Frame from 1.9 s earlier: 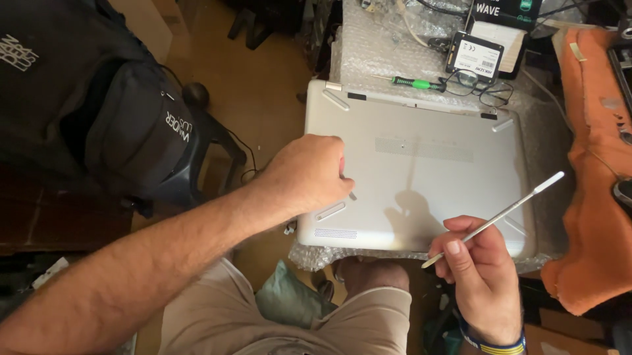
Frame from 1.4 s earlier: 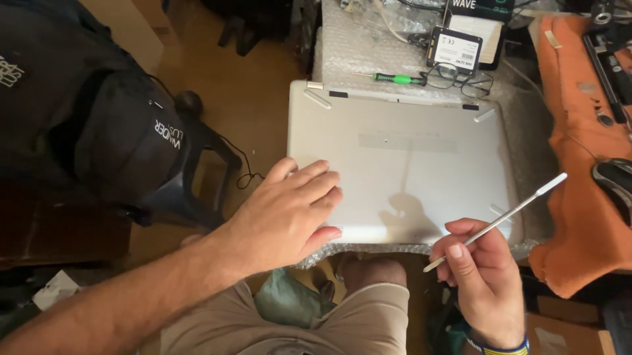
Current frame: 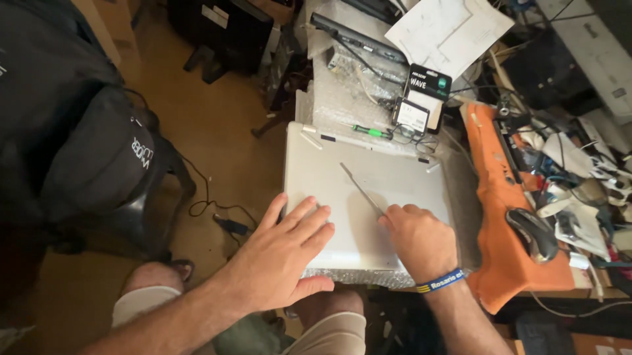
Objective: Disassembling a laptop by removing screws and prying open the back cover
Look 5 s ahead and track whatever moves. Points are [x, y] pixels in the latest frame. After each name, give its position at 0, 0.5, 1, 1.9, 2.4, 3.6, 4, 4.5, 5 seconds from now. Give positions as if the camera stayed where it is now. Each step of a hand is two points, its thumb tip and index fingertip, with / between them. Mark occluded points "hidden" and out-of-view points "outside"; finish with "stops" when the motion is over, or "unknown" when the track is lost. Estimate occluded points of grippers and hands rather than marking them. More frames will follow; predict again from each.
metal pry tool: [367, 198] [344, 176] stops
green and black screwdriver: [369, 131] [369, 131] [381, 129] [333, 214] [330, 223] hidden [316, 234] [324, 234] [317, 234]
left hand: [335, 285]/[329, 228] [278, 292]/[275, 249] [264, 246]/[275, 222] [321, 225]/[329, 223] [316, 232]/[316, 230] [335, 241]/[313, 230] [341, 259]/[319, 236] [327, 242]/[316, 239] [326, 253]/[319, 230]
right hand: [383, 224]/[398, 224] [379, 132]/[378, 125] [386, 132]/[387, 126] [327, 225]/[332, 214] [315, 238]/[352, 215] [340, 223]/[336, 219] [324, 231]/[324, 210] [338, 234]/[310, 220] [324, 236]/[317, 224]

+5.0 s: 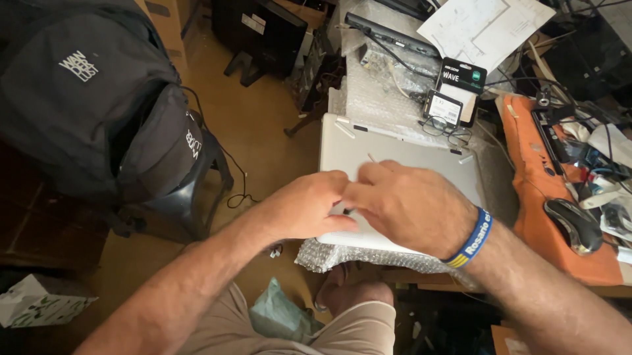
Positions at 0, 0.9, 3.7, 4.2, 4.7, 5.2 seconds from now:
metal pry tool: [372, 159] [372, 159] [372, 159] [372, 159] [372, 159] [469, 223]
green and black screwdriver: [349, 210] [382, 205] hidden [472, 194] [435, 160] [440, 167]
left hand: [356, 229]/[350, 208] [335, 221]/[329, 229] [381, 88]/[380, 90] [389, 86]/[384, 95] [359, 184]/[360, 180] [338, 210]/[344, 200]
right hand: [356, 209]/[349, 198] [393, 206]/[382, 196] unknown

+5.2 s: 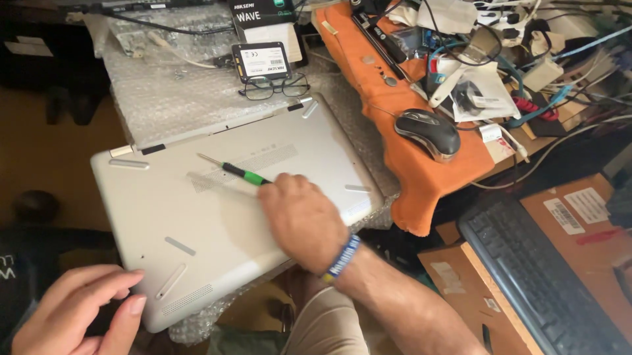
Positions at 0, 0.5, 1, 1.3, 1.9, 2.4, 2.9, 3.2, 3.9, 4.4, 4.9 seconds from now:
silver laptop: [242, 205] [242, 205] [246, 199] [231, 193] [224, 194] stops
metal pry tool: [344, 214] [457, 231] [424, 214] [412, 237] [431, 237] [423, 235] [423, 235] [422, 233] [417, 243] [412, 238] [417, 237]
gray rubber foot strip: [358, 188] [358, 188] [358, 188] [358, 188] [358, 188] [358, 188] [358, 188] [358, 188] [358, 188] [358, 188] [353, 205]
left hand: [140, 289]/[141, 272] [167, 283]/[173, 258] [149, 261]/[123, 234] [128, 245]/[107, 206] [199, 240]/[184, 212] [324, 253]/[323, 209] [320, 244]/[324, 210] [324, 240]/[325, 209] [324, 234]/[328, 209] [328, 240]/[328, 209] [350, 231]/[341, 237]
right hand: [278, 204]/[270, 199] [420, 227]/[427, 232] [416, 204]/[408, 206] [408, 229]/[402, 231] [390, 232]/[390, 234] [377, 230]/[377, 233] [376, 229]/[373, 230] [373, 230]/[368, 223] [373, 232]/[375, 234] [373, 230]/[374, 232] [378, 230]/[377, 233]

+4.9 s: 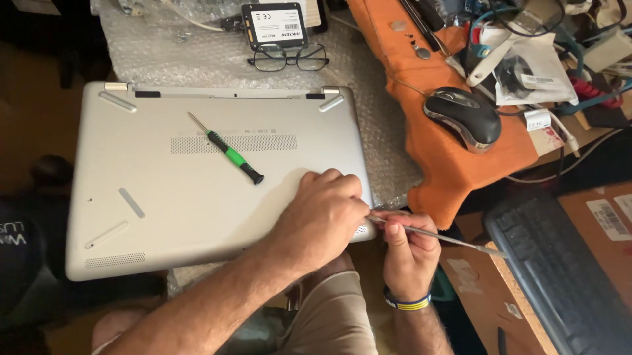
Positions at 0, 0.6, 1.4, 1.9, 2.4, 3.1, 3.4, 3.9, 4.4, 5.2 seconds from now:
metal pry tool: [436, 236] [456, 262] [441, 264] [442, 264] [442, 265] [443, 217] [333, 123] [300, 125] [296, 133] [289, 136]
green and black screwdriver: [228, 151] [228, 151] [228, 151] [228, 151] [228, 151] [228, 151] [228, 151] [228, 151] [270, 160] [403, 180]
gray rubber foot strip: [354, 211] [358, 212] [344, 206] [333, 191] [331, 195] [328, 200] [326, 201] [324, 203] [324, 203] hidden
left hand: [361, 221]/[351, 228] [361, 215]/[351, 214] [347, 199]/[344, 202] [331, 185]/[328, 190] [318, 209]/[311, 224] [320, 219]/[341, 179] [328, 225]/[341, 204] [273, 235]/[290, 218] [265, 161]/[260, 163] [399, 201]/[404, 191]
right hand: [392, 223]/[391, 226] [416, 243]/[417, 244] [402, 243]/[402, 243] [402, 242]/[402, 242] [402, 244]/[403, 243] [406, 209]/[403, 209] [353, 153]/[357, 143] [324, 136]/[332, 135] [339, 150]/[343, 131] [403, 193]/[413, 166]

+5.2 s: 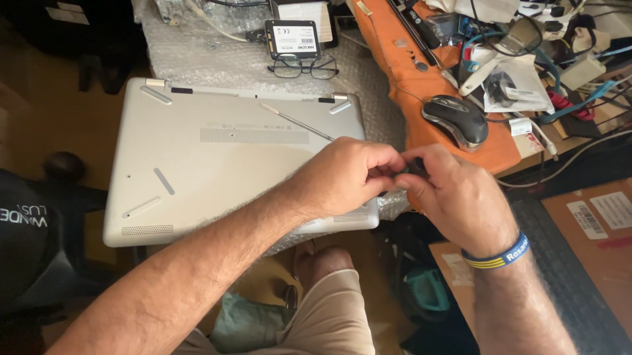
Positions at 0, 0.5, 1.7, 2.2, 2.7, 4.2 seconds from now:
green and black screwdriver: [401, 171] [398, 173] [378, 194] [386, 188] hidden [393, 190]
left hand: [398, 187]/[402, 178] [396, 189]/[396, 179] [388, 212]/[384, 193] [390, 202]/[376, 199] [392, 215]/[373, 197] [355, 204]/[358, 209]
right hand: [401, 182]/[410, 159] [397, 185]/[407, 162] [411, 190]/[384, 194] [382, 198]/[391, 179] [394, 193]/[391, 180] [413, 190]/[395, 179]

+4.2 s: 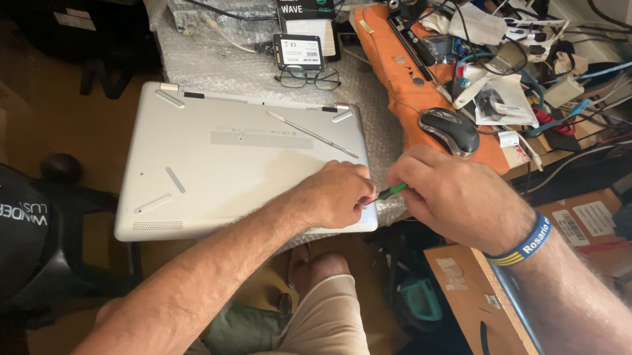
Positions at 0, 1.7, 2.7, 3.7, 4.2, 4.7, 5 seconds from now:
silver laptop: [249, 162] [249, 162] [251, 169] [245, 177] [247, 172] [252, 173] [254, 173]
green and black screwdriver: [392, 191] hidden hidden [234, 69] [217, 74] [228, 77] [228, 77]
left hand: [355, 206]/[357, 211] [183, 47]/[178, 37] [150, 243]/[177, 227] [166, 233]/[195, 238] [177, 235]/[205, 247] [286, 270]/[298, 248] [285, 238]/[310, 238]
right hand: [411, 191]/[394, 181] [505, 226]/[483, 223] [345, 141]/[342, 134] [240, 73]/[242, 70] [229, 82]/[223, 61] [240, 122]/[251, 105] [235, 109]/[252, 94]

